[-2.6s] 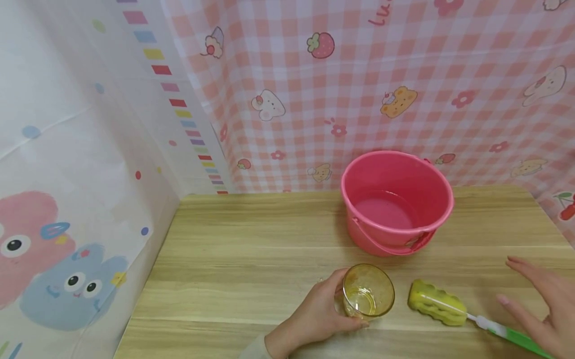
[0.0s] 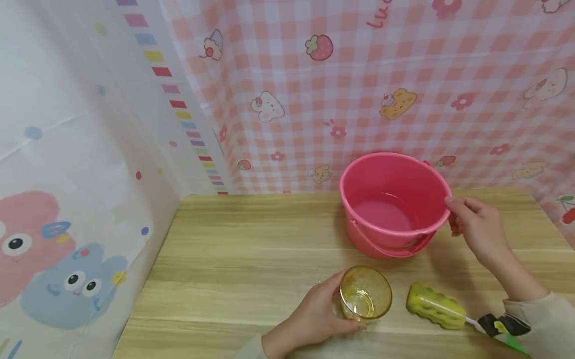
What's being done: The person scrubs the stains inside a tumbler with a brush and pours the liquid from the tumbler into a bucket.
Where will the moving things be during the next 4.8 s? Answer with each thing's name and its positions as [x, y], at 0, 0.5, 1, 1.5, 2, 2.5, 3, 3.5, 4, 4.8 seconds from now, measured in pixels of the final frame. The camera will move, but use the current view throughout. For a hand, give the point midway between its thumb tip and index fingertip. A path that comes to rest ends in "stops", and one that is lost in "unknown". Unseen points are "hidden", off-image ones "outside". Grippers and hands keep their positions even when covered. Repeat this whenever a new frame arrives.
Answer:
yellow translucent tumbler: [363, 295] [366, 297] [364, 297] [360, 288] [354, 269] [348, 247] [336, 220] [330, 199] [331, 183] [332, 181]
left hand: [358, 292] [361, 294] [361, 295] [359, 287] [353, 269] [350, 251] [338, 226] [329, 207] [331, 192] [328, 185]

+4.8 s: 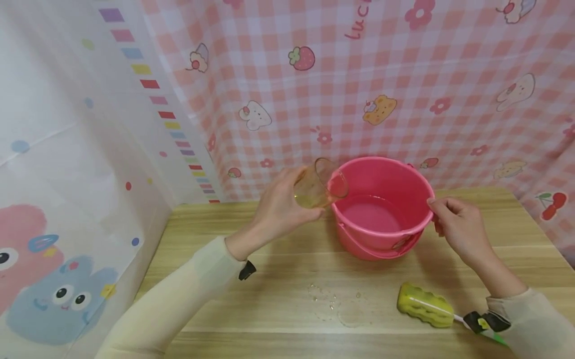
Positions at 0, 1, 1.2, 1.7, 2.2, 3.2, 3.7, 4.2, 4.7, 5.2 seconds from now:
left hand: [315, 189] [315, 187] [316, 188] [317, 187] [318, 187] [321, 186] [322, 186] [324, 185] [328, 187] [333, 187]

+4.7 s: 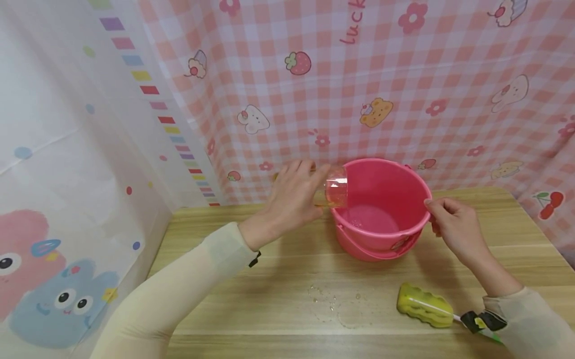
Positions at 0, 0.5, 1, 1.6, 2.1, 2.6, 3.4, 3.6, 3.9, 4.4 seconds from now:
yellow translucent tumbler: [322, 186] [324, 186] [326, 186] [326, 187] [324, 186] [319, 188] [316, 191] [313, 196] [313, 208] [327, 237]
left hand: [326, 189] [330, 189] [328, 188] [328, 188] [329, 188] [319, 189] [313, 197] [312, 201] [313, 214] [326, 238]

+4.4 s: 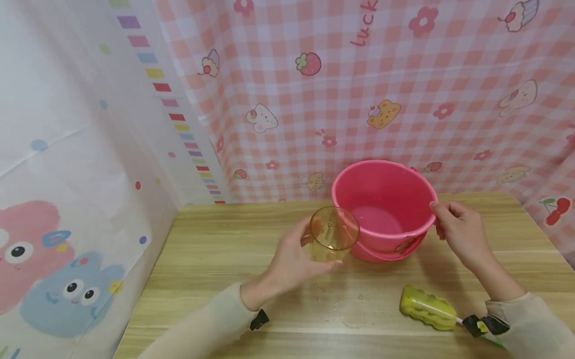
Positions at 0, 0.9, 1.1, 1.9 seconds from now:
yellow translucent tumbler: [332, 236] [353, 274] [354, 278] [359, 293]
left hand: [332, 238] [351, 274] [352, 279] [354, 291]

